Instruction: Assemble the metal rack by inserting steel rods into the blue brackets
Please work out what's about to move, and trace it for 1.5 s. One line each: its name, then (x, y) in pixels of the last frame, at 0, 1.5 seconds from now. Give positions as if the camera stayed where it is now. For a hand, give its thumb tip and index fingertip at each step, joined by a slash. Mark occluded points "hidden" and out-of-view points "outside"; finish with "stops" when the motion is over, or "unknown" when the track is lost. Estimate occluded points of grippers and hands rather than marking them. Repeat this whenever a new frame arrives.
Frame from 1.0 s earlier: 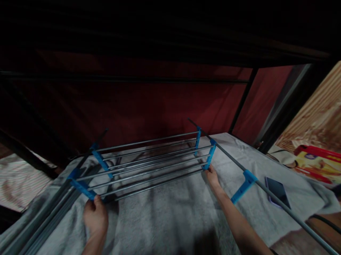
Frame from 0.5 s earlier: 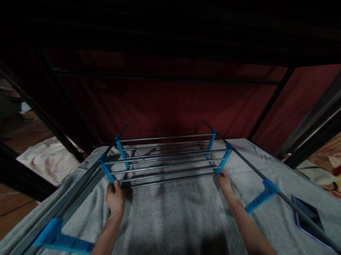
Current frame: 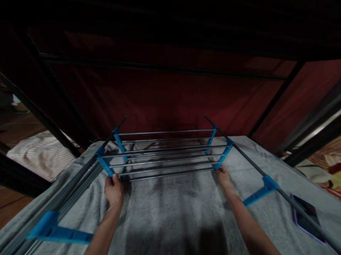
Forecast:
left hand: (116, 175)/(116, 180) (123, 196)/(119, 190)
right hand: (216, 169)/(215, 165) (216, 199)/(214, 189)

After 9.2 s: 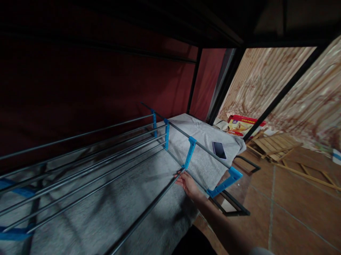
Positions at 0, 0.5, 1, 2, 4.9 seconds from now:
metal rack frame with blue brackets: (115, 157) (115, 157) (115, 157) (115, 157) (123, 153)
steel rod: (149, 209) (146, 212) (135, 228) (136, 219) (171, 180)
right hand: (180, 173)/(179, 174) (179, 173)/(179, 175) (182, 177)/(180, 176) (180, 178)/(180, 176) (187, 172)/(184, 168)

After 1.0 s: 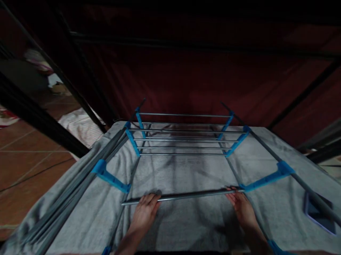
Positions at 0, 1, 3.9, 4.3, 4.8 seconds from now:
metal rack frame with blue brackets: (184, 140) (184, 140) (193, 137) stops
steel rod: (182, 196) (184, 191) (223, 186) (224, 186) (188, 187)
left hand: (158, 202)/(161, 197) (158, 195)/(162, 191) (239, 173)/(235, 178) (240, 174)/(236, 178) (240, 176)/(235, 179)
right hand: (236, 192)/(233, 190) (233, 192)/(233, 189) (243, 192)/(241, 185) (243, 190)/(240, 183) (242, 188)/(240, 182)

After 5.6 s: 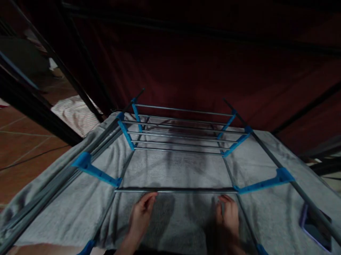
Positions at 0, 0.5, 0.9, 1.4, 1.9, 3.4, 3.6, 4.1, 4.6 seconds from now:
left hand: (154, 197)/(156, 196) (115, 194)/(113, 186) (116, 191)/(119, 187) (117, 191)/(119, 188) (118, 189)/(119, 189) (138, 184)/(139, 176) (163, 161)/(165, 156) (172, 152)/(173, 151) (172, 152)/(174, 151)
right hand: (218, 205)/(217, 200) (180, 197)/(170, 187) (182, 195)/(171, 187) (182, 195)/(171, 187) (182, 194)/(172, 186) (213, 170)/(210, 162) (224, 164)/(225, 156) (225, 162)/(224, 155) (223, 159)/(224, 156)

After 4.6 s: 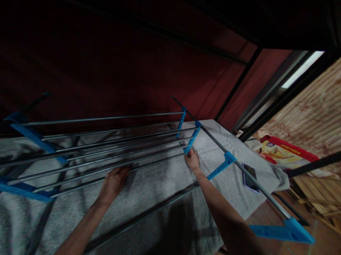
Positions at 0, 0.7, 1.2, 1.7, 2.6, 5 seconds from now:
left hand: (128, 173)/(131, 170) (127, 172)/(130, 170) (127, 173)/(131, 170) (127, 173)/(132, 169) (124, 175)/(127, 172) (52, 202)/(51, 201)

